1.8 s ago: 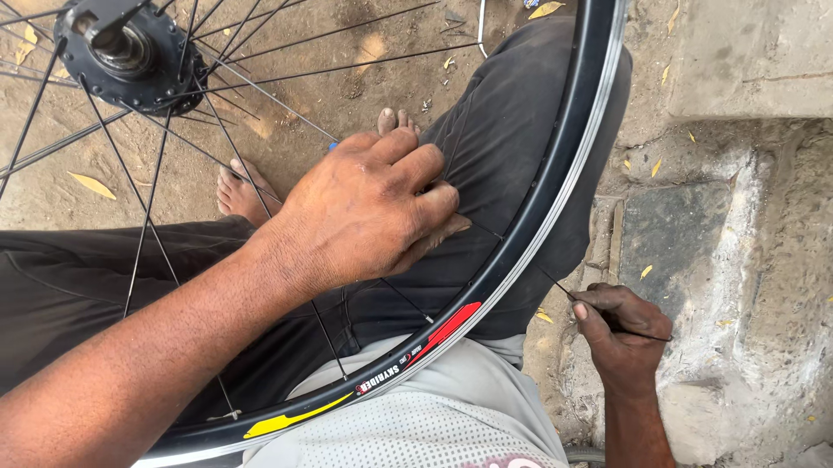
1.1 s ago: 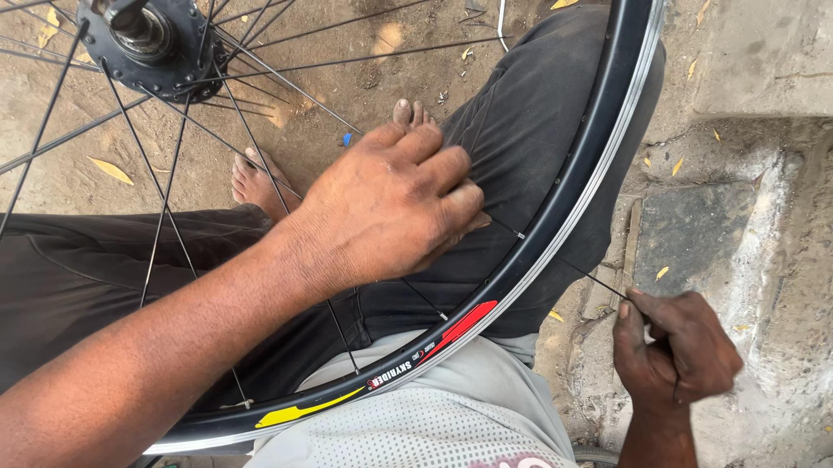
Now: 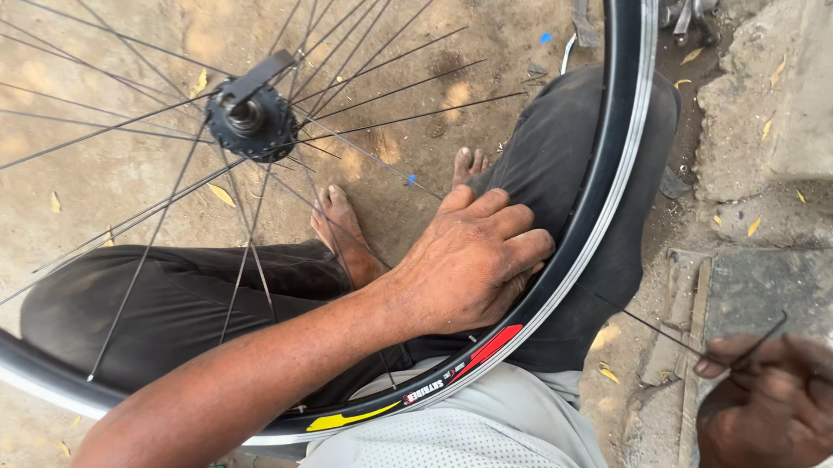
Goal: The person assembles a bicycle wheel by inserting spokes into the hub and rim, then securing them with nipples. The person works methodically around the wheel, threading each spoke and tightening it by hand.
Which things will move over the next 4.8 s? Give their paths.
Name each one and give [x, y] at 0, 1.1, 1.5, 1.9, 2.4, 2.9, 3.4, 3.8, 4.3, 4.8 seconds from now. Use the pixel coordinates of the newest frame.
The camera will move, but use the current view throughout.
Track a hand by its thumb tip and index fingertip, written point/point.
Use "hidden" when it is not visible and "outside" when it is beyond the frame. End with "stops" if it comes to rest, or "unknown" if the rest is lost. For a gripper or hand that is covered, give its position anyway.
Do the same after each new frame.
black bicycle wheel with spokes: [251, 121] [248, 113] [259, 128] [323, 130] [286, 129] [253, 131] [245, 137] [237, 136] [233, 136] [231, 138]
bent black spoke tool: [703, 355] [685, 335] [661, 331] [601, 299] [615, 325] [621, 313] [642, 303] [637, 314] [624, 318] [642, 309]
left hand: [528, 273]/[542, 253] [522, 266]/[539, 248] [507, 269]/[521, 244] [496, 249]/[499, 236] [498, 262]/[514, 242] [498, 260]/[509, 246] [494, 267]/[514, 239] [494, 267]/[511, 243] stops
right hand: [781, 364]/[777, 334] [710, 386]/[704, 335] [706, 326]/[694, 298] [651, 317]/[648, 302] [677, 384]/[656, 340] [691, 336]/[688, 305] [702, 341]/[695, 318] [703, 354]/[684, 329] [678, 343]/[675, 304] [707, 349]/[696, 317]

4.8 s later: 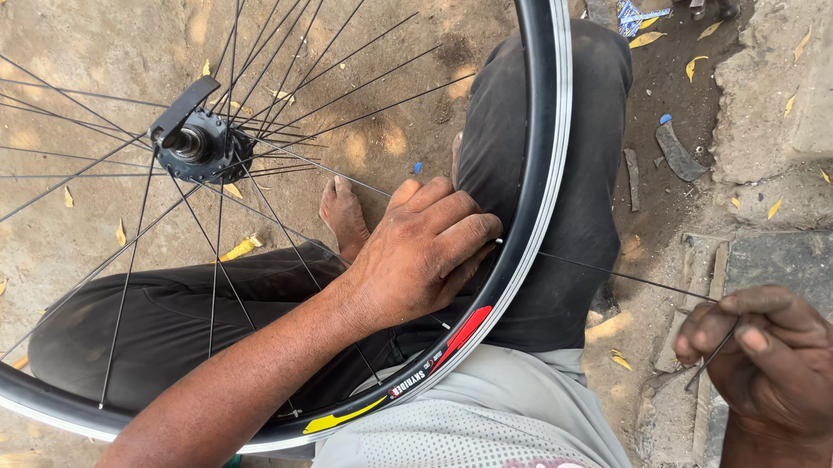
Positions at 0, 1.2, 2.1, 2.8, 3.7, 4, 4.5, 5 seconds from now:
black bicycle wheel with spokes: [202, 147] [202, 149] [187, 143] [176, 144] [196, 153] [196, 144] [207, 135] [272, 102]
bent black spoke tool: [664, 287] [643, 304] [616, 288] [606, 304] [544, 241] hidden hidden hidden
left hand: [488, 257]/[498, 231] [486, 255]/[498, 234] [490, 246]/[492, 233] [488, 246]/[489, 233] [480, 241]/[487, 223] [471, 256]/[469, 239] [482, 276]/[488, 248] [522, 284]/[514, 267]
right hand: [737, 331]/[725, 296] [687, 308]/[658, 323] [665, 321]/[673, 330] [671, 324]/[663, 292] [555, 264]/[569, 256] [542, 219]/[552, 212] [533, 237]/[539, 235] [534, 237]/[538, 237]

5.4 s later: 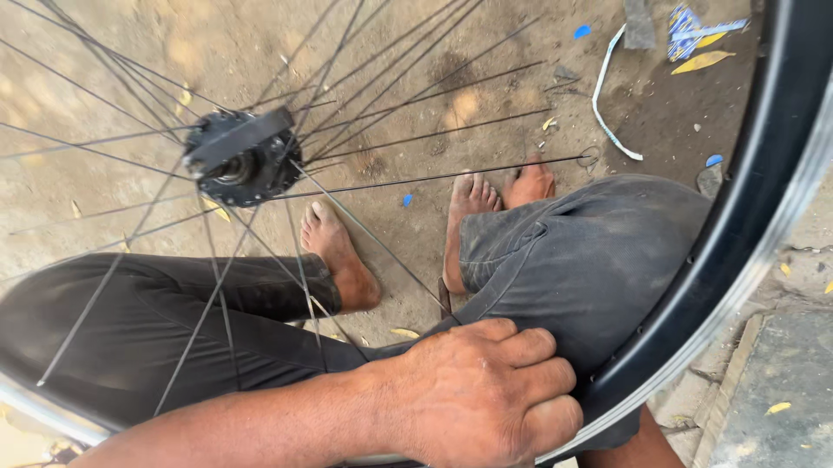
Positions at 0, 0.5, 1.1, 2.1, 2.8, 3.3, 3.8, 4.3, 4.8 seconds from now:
black bicycle wheel with spokes: [242, 157] [312, 245] stops
bent black spoke tool: hidden outside [768, 407] [525, 284] [512, 286] [493, 306] [479, 322] [479, 309] [398, 291]
small silver spoke nipple: hidden hidden [592, 346] [325, 271] hidden hidden hidden hidden hidden
left hand: [533, 450]/[531, 419] [536, 423]/[525, 402] [380, 402]/[374, 364] [275, 269]/[329, 235] [301, 241]/[333, 225] [282, 278]/[324, 252] [244, 292]/[289, 256] [235, 276]/[273, 242] [83, 169]/[125, 161]
right hand: [541, 306]/[545, 309] outside/[819, 292] [642, 389]/[623, 366] [445, 293]/[454, 246] [443, 281]/[460, 244] [435, 298]/[440, 272] [413, 295]/[422, 283] [416, 291]/[430, 277] [460, 295]/[458, 264]

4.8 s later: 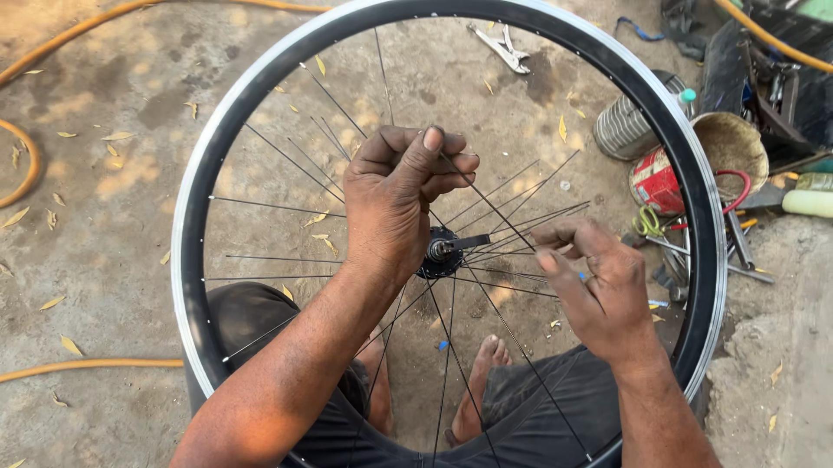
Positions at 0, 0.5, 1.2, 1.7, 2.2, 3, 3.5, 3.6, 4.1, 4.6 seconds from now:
black bicycle wheel with spokes: [437, 252] [437, 252] [437, 252] [437, 252] [430, 220] [426, 222] [424, 223] [422, 223] [419, 223] [408, 221]
bent black spoke tool: [521, 238] [537, 208] [678, 182] hidden hidden [710, 454] [707, 424] [707, 422] [711, 422] [703, 424]
left hand: [431, 140]/[432, 146] [432, 133]/[454, 139] [527, 254]/[530, 228] [564, 296]/[551, 287] [582, 345]/[550, 336] [570, 343]/[543, 333] stops
right hand: [539, 257]/[538, 245] [583, 218]/[569, 248] [686, 193]/[653, 200] [730, 195]/[708, 214] [826, 284]/[806, 300] outside [744, 446]/[743, 449] [746, 445]/[740, 446] [750, 444]/[743, 446] [731, 449]/[732, 445]

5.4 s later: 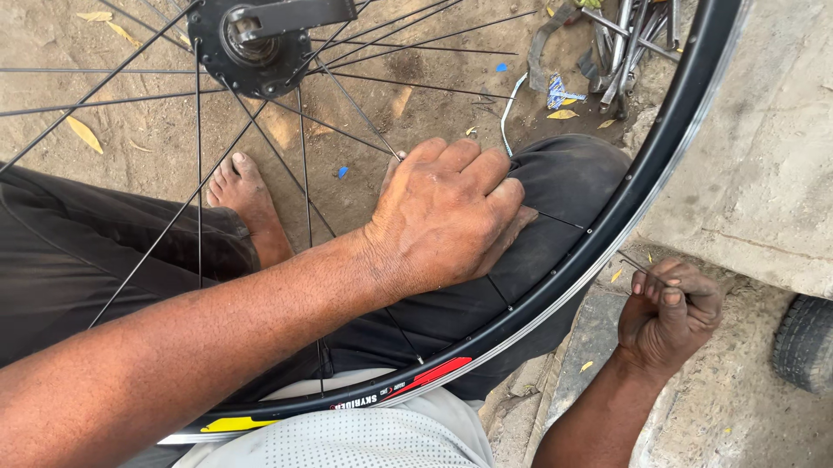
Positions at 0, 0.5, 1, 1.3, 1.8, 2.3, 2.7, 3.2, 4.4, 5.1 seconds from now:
black bicycle wheel with spokes: [250, 42] [246, 40] [246, 40] [251, 34] [255, 28] [268, 32] [266, 29] [275, 44] [268, 40] [259, 33]
bent black spoke tool: [651, 274] [675, 271] [674, 276] [668, 267] [672, 267] [638, 281] [624, 290] [630, 286] [625, 280] [628, 292]
small silver spoke nipple: [590, 230] [585, 228] [584, 228] [581, 229] [564, 231] [541, 232] [524, 233] [504, 234] [509, 235] hidden
left hand: [527, 224]/[496, 207] [529, 222]/[497, 205] [529, 221]/[498, 204] [527, 219]/[502, 205] [513, 230]/[510, 219] [542, 241]/[565, 219] [537, 248]/[563, 224] [545, 239]/[563, 219] [544, 242]/[560, 225] [535, 249]/[563, 226]
right hand: [671, 296]/[672, 292] [696, 281]/[702, 286] [690, 285]/[693, 291] [684, 279]/[692, 282] [700, 277]/[710, 278] [688, 308]/[698, 288] [678, 323]/[669, 305] [694, 331]/[694, 296] [685, 302]/[677, 281] [689, 344]/[689, 304]

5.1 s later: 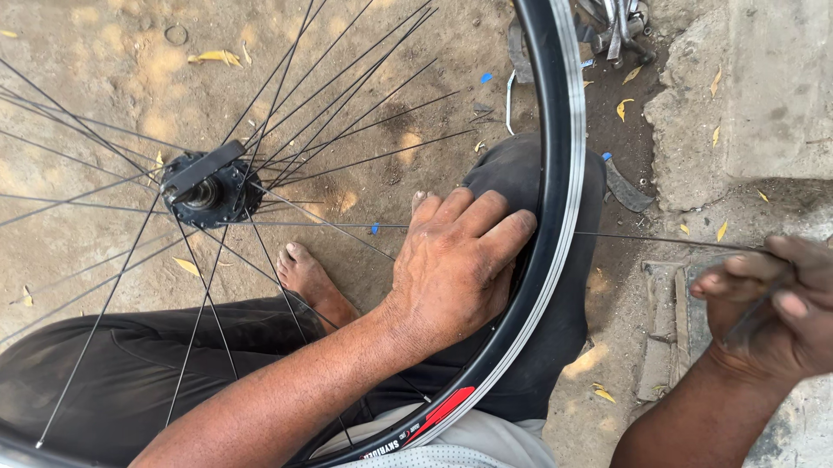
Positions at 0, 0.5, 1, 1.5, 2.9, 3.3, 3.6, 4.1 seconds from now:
black bicycle wheel with spokes: [211, 189] [282, 173] [403, 172] [401, 151] [202, 208] [195, 211] stops
bent black spoke tool: [703, 243] [617, 241] [660, 172] [701, 184] [677, 226] stops
left hand: [514, 254]/[527, 224] [511, 232]/[521, 210] [462, 199]/[448, 197] [508, 198]/[505, 191] [471, 223]/[503, 182] [489, 218]/[496, 207] [484, 216]/[495, 186] [478, 227]/[501, 186]
right hand: [791, 288]/[773, 239] [780, 286]/[726, 221] [533, 260]/[538, 252] [496, 235]/[505, 221] [497, 229]/[529, 203] [514, 230]/[543, 187] [490, 234]/[530, 187] [484, 235]/[530, 198]

